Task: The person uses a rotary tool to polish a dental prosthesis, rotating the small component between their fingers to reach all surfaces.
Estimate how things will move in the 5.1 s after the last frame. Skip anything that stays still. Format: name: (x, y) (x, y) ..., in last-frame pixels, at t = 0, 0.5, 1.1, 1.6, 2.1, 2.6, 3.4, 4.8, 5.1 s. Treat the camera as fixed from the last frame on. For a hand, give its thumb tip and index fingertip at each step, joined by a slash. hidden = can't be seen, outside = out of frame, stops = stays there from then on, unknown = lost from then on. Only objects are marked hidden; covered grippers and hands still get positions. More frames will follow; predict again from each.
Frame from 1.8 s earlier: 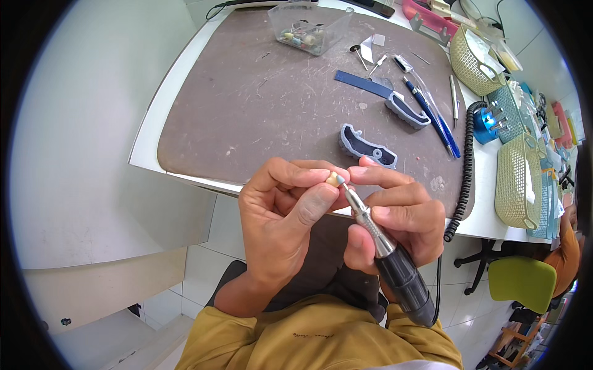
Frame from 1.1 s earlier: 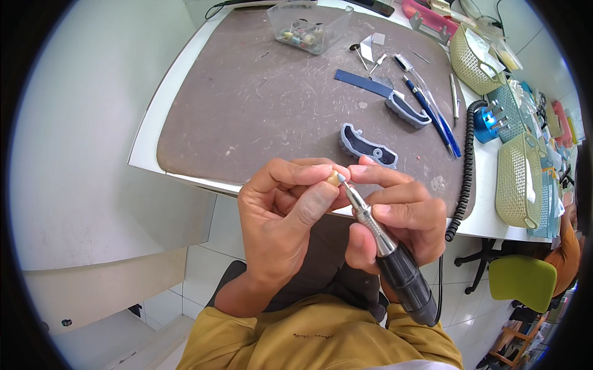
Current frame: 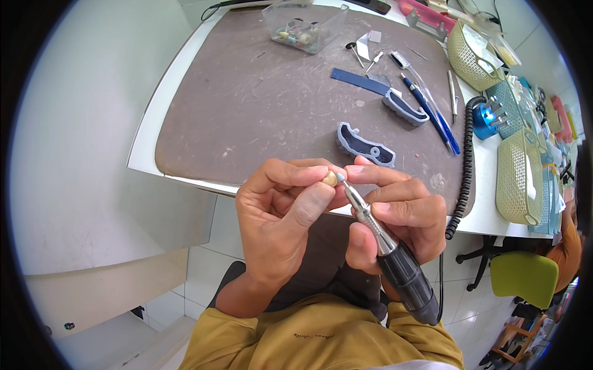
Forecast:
left hand: (320, 189)/(316, 175) (320, 187)/(316, 174) (317, 184)/(314, 176) (309, 181)/(319, 161) (312, 179)/(323, 162) (313, 179)/(320, 158) (318, 183)/(322, 160) stops

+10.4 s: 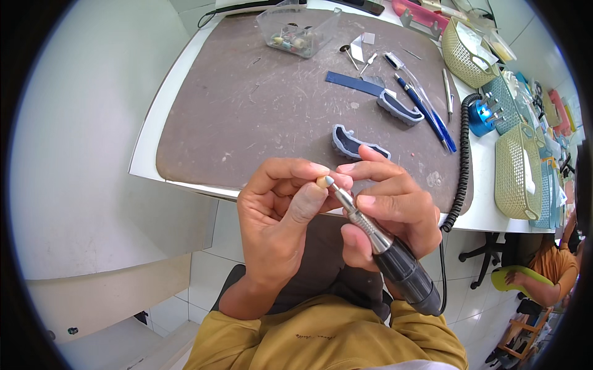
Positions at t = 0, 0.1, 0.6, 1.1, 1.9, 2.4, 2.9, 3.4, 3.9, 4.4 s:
left hand: (313, 188)/(314, 173) (316, 188)/(314, 173) (316, 190)/(315, 175) (318, 191)/(317, 173) (311, 184)/(315, 160) (312, 184)/(317, 167) (313, 186)/(315, 169) (314, 187)/(315, 168) (315, 184)/(316, 171) (314, 185)/(315, 174)
right hand: (327, 225)/(356, 201) (329, 220)/(360, 196) (328, 227)/(357, 203) (328, 230)/(357, 200) (333, 219)/(372, 196) (327, 221)/(362, 199) stops

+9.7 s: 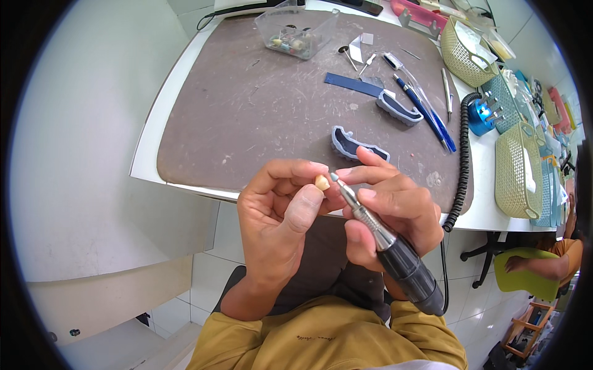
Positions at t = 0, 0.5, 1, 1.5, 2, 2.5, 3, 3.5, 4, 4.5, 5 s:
small ivory dental crown: (322, 182) (323, 182) (319, 182) (320, 181) (319, 181) (318, 180) (321, 182) (337, 188) (340, 187) (333, 187) (321, 181)
black and silver rotary handpiece: (390, 248) (383, 248) (382, 249) (386, 247) (388, 248) (387, 254) (422, 216) (416, 197) (411, 204) (405, 210) (418, 238)
left hand: (311, 189)/(314, 169) (313, 189)/(312, 169) (313, 190)/(309, 172) (311, 190)/(308, 172) (309, 187)/(308, 173) (311, 189)/(307, 174) (319, 189)/(311, 174) (334, 196)/(327, 187) (331, 199)/(324, 179) (322, 194)/(323, 175) (315, 187)/(321, 167)
right hand: (332, 220)/(358, 193) (328, 213)/(352, 189) (328, 216)/(352, 194) (330, 213)/(356, 190) (331, 220)/(356, 195) (333, 221)/(357, 197) (370, 188)/(385, 158) (347, 185)/(355, 148) (344, 190)/(359, 147) (336, 197)/(350, 156) (359, 207)/(368, 171)

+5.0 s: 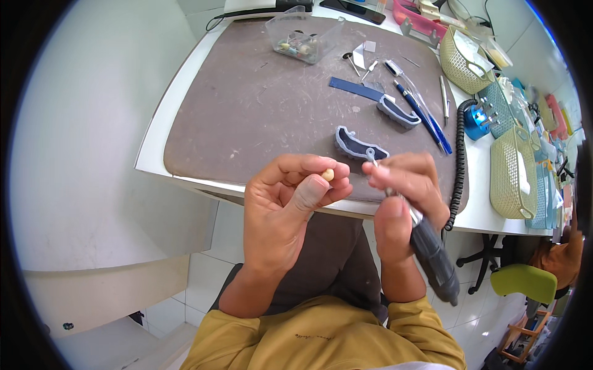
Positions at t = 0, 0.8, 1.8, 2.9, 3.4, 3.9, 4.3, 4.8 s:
black and silver rotary handpiece: (419, 229) (390, 244) (386, 246) (389, 244) stops
left hand: (322, 180)/(327, 162) (321, 185)/(315, 177) (322, 184)/(320, 172) (322, 183)/(325, 168) unknown
right hand: (362, 200)/(371, 165) (338, 218)/(369, 193) (333, 218)/(362, 195) (335, 214)/(362, 193) (336, 215)/(362, 190) (335, 212)/(362, 189) (337, 211)/(363, 189) (339, 207)/(365, 184)

